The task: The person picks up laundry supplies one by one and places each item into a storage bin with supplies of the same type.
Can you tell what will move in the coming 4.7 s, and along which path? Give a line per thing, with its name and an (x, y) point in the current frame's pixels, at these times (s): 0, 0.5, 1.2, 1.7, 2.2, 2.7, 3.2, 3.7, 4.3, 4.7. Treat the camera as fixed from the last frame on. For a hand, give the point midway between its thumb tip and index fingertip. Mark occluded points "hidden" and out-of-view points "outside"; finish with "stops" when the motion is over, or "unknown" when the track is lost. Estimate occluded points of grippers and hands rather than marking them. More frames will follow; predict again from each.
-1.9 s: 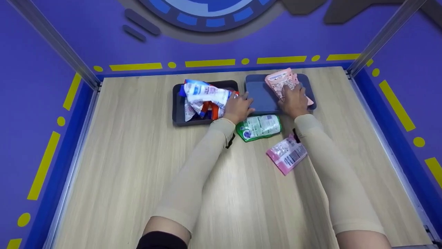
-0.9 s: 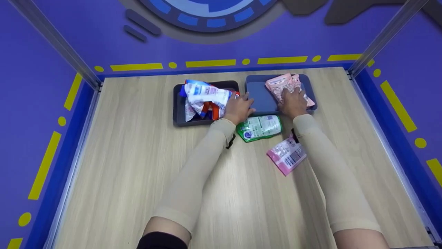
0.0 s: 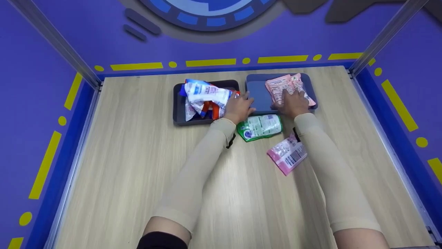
right hand: (280, 102) (280, 99) (275, 104) (270, 114) (268, 120) (266, 124) (262, 128) (258, 131) (256, 134) (256, 134)

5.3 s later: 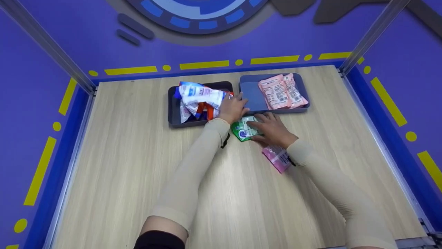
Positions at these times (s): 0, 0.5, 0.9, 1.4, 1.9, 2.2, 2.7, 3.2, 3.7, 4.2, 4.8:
green and white detergent pouch: (249, 128) (249, 128) (250, 129) (253, 130) (257, 130) (257, 130) (258, 130) (258, 130) (259, 130) (263, 130) (269, 131)
right hand: (251, 134) (252, 135) (254, 135) (258, 137) (261, 137) (261, 138) (262, 138) (262, 136) (263, 134) (267, 135) (273, 133)

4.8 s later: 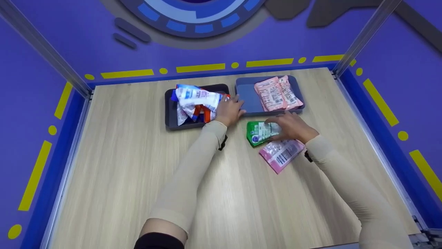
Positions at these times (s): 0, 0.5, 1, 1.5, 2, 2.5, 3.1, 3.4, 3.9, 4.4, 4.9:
green and white detergent pouch: (265, 132) (267, 132) (269, 132) (272, 131) (273, 129) (274, 127) (274, 122) (274, 119) (274, 113) (273, 109) (272, 104)
right hand: (269, 135) (271, 135) (273, 135) (276, 135) (278, 133) (279, 130) (279, 126) (279, 123) (279, 117) (279, 113) (277, 109)

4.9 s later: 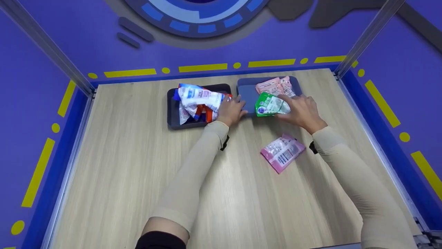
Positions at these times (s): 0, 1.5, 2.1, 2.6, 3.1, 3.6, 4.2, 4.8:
green and white detergent pouch: (274, 104) (268, 98) (264, 94) (262, 92) (261, 91) stops
right hand: (279, 110) (274, 102) (271, 98) (270, 96) (269, 96) (268, 95) (267, 96) (267, 98)

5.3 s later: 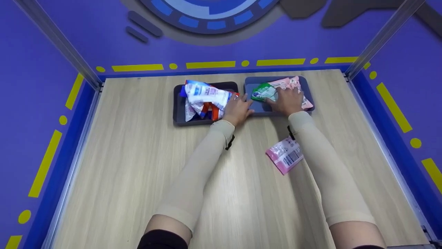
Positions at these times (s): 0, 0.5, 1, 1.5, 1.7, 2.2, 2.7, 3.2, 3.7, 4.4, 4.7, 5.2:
right hand: (274, 97) (277, 95) (280, 98) (279, 104) (280, 108) (280, 121) (279, 133) (281, 144) (282, 154) (283, 158) stops

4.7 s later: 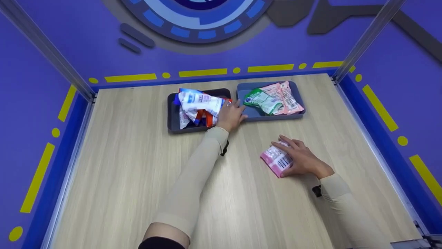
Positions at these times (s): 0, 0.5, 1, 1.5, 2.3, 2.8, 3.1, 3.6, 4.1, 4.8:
bright pink packet with barcode: (278, 158) (278, 158) (279, 158) (278, 159) (278, 159) (279, 157) (279, 156) (280, 153) (281, 149) (282, 142)
right hand: (278, 161) (277, 161) (279, 161) (282, 159) (282, 158) (282, 158) (282, 157) (282, 155) (282, 151) (284, 143)

